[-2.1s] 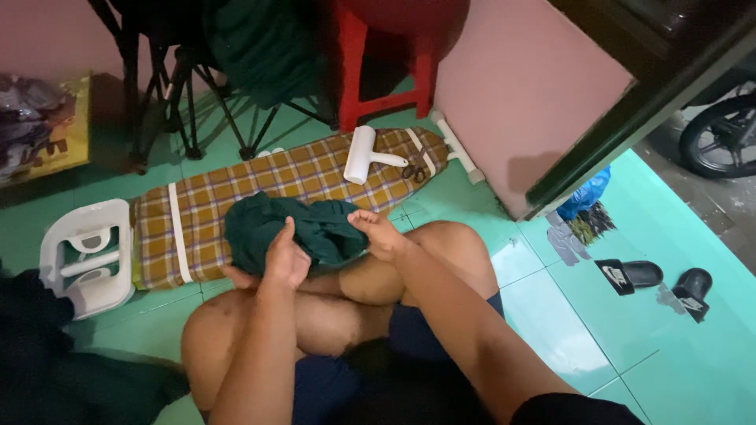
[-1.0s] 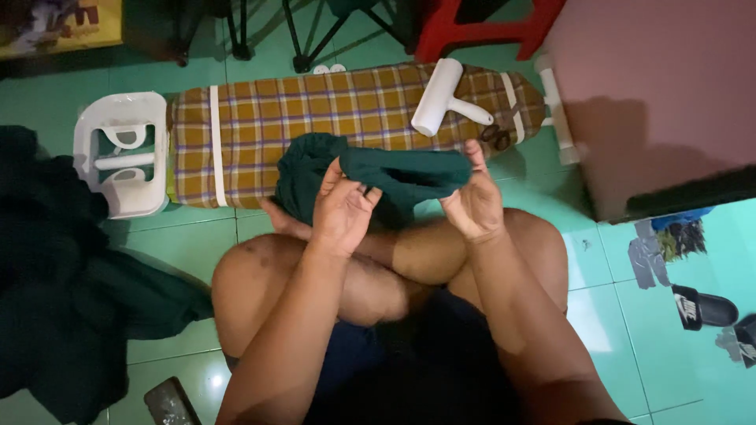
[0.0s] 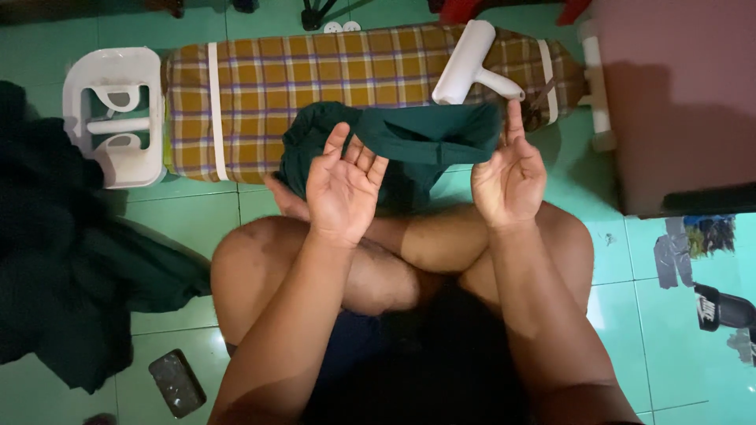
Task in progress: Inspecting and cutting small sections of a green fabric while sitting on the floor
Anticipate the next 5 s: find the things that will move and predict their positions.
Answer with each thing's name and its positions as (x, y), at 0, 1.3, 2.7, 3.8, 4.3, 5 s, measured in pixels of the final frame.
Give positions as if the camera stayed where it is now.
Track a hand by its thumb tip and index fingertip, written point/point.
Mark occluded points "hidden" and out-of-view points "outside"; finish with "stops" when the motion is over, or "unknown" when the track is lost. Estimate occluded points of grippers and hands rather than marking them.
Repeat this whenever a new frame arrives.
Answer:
dark green garment: (387, 144) (379, 163) (369, 167) (369, 104) (360, 104) (365, 111)
left hand: (335, 152)/(342, 126) (320, 137)/(348, 148) (361, 191)/(348, 164) (385, 186)/(372, 149) (380, 149)/(382, 147) (349, 124)/(348, 140)
right hand: (519, 144)/(513, 104) (520, 140)/(487, 128) (436, 168)/(433, 167) (413, 172)/(429, 156) (402, 178)/(408, 172) (442, 157)/(444, 150)

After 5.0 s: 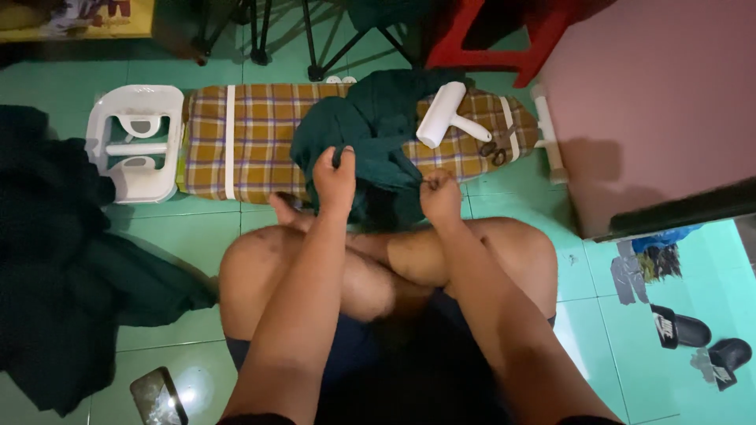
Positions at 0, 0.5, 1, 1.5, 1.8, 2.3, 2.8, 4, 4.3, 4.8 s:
dark green garment: (360, 142) (356, 140) (357, 140) (356, 143) (356, 142) (357, 142) (356, 141) (372, 143) (379, 135) (368, 126)
left hand: (347, 149)/(346, 163) (388, 172)/(397, 172) (403, 188)/(399, 178) (371, 170)/(375, 168) (390, 178)/(392, 173) (400, 181)/(400, 180) (395, 179)/(396, 178) (377, 186)/(370, 187) (385, 168)/(382, 149) (422, 168)/(421, 147)
right hand: (425, 183)/(426, 178) (408, 185)/(401, 192) (393, 206)/(391, 204) (402, 181)/(396, 188) (397, 194)/(397, 186) (411, 183)/(404, 170) (411, 180)/(403, 179) (460, 169)/(455, 176) (464, 160)/(459, 171) (444, 167)/(438, 176)

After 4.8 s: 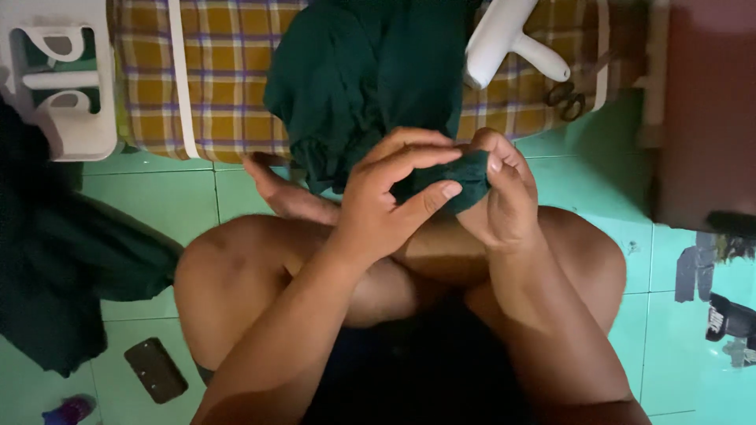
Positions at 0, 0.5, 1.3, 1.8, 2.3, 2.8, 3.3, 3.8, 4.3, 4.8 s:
dark green garment: (372, 89) (370, 86) (366, 91) stops
left hand: (457, 186)/(459, 149) (432, 162)/(434, 153) (438, 161)/(443, 133) (431, 156)/(439, 145) (427, 154)/(434, 141) (430, 160)/(436, 149) (423, 153)/(428, 153) (421, 154)/(427, 161) (428, 157)/(434, 147) (423, 154)/(430, 147)
right hand: (492, 159)/(479, 166) (471, 168)/(470, 170) (460, 151)/(463, 161) (457, 147)/(460, 155) (474, 135)/(472, 138) (441, 149)/(443, 143) (458, 137)/(457, 136) (431, 153)/(433, 149) (444, 144)/(445, 164) (446, 152)/(447, 122)

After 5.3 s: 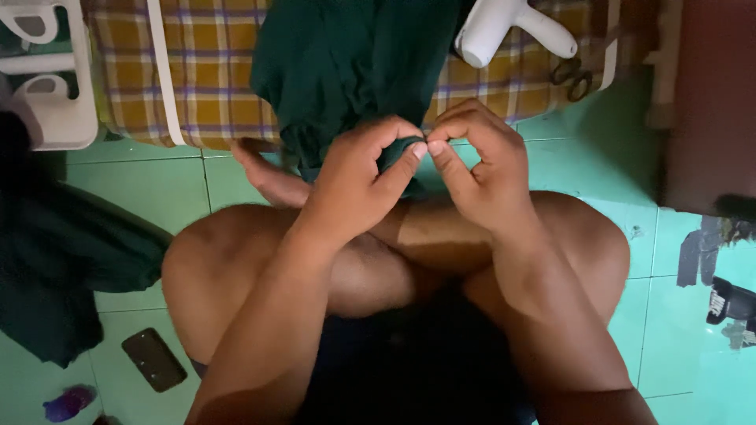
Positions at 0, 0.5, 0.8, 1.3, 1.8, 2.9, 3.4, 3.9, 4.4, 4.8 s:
dark green garment: (354, 77) (355, 75) (353, 75) (355, 76) (345, 68) (337, 64) (339, 55) (332, 60) (336, 59) (344, 60)
black-handled scissors: (579, 72) (579, 72) (579, 72) (579, 72) (579, 72) (577, 69) (578, 75) (603, 43) (401, 113) (392, 117)
left hand: (420, 144)/(429, 145) (416, 134)/(419, 148) (407, 143)/(410, 155) (411, 137)/(412, 147) (397, 125)/(393, 137) (371, 107)/(377, 119) (367, 103)/(378, 92) (367, 101)/(378, 86) (340, 87)/(353, 76) (346, 81)/(357, 74)
right hand: (433, 138)/(432, 141) (430, 137)/(426, 145) (425, 138)/(426, 162) (438, 129)/(436, 156) (598, 1)/(611, 11) (570, 66)/(593, 74) (566, 81)/(618, 56) (594, 52)/(595, 37) (409, 143)/(404, 121) (400, 155)/(399, 130)

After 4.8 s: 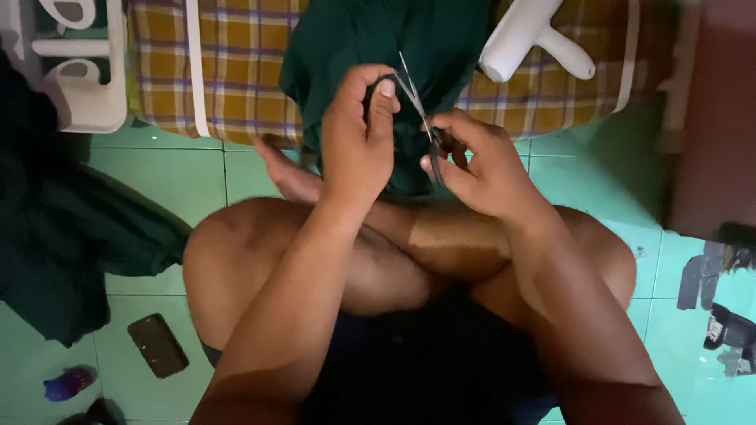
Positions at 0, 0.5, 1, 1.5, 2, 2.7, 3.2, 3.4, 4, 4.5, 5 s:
dark green garment: (384, 65) (375, 71) (377, 73) (376, 72) (375, 70) (372, 70) (376, 71) (377, 73) (375, 73) (378, 72) (395, 84)
black-handled scissors: (425, 122) (426, 121) (428, 122) (434, 116) (456, 95) (603, 38) (612, 15) stops
left hand: (385, 84)/(394, 79) (400, 96)/(408, 93) (401, 96)/(407, 89) (403, 100)/(407, 85) (402, 98)/(404, 85) (405, 105)/(406, 93) (437, 120)/(433, 104) (439, 123)/(435, 113) (440, 132)/(423, 134) (456, 156)/(439, 111) (444, 141)/(434, 148)
right hand: (425, 159)/(426, 135) (426, 153)/(428, 127) (425, 154)/(430, 132) (431, 145)/(433, 129) (457, 125)/(452, 104) (576, 73)/(571, 80) (437, 135)/(444, 113) (446, 129)/(450, 113) (436, 134)/(447, 110) (456, 128)/(459, 128) (545, 92)/(564, 82)

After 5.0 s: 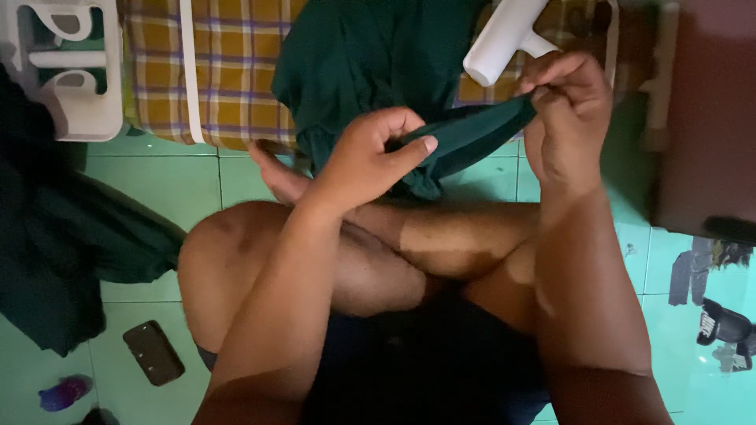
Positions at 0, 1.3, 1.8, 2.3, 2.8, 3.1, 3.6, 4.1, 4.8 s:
dark green garment: (384, 89) (401, 90) (378, 86) (397, 96) (401, 95) (405, 94) (384, 88) (390, 81) (391, 82)
left hand: (432, 141)/(422, 149) (387, 124)/(391, 123) (411, 124)/(418, 138) (382, 101)/(335, 135) (360, 86)/(384, 123) (349, 83)/(383, 127) (353, 82)/(394, 123) (384, 83)/(413, 121) (416, 135)/(424, 124)
right hand: (528, 94)/(545, 84) (609, 77)/(625, 81) (442, 124)/(447, 140) (565, 60)/(561, 69) (625, 51)/(613, 40) (649, 54)/(633, 60) (506, 71)/(499, 69) (427, 142)/(431, 151) (434, 136)/(443, 134)

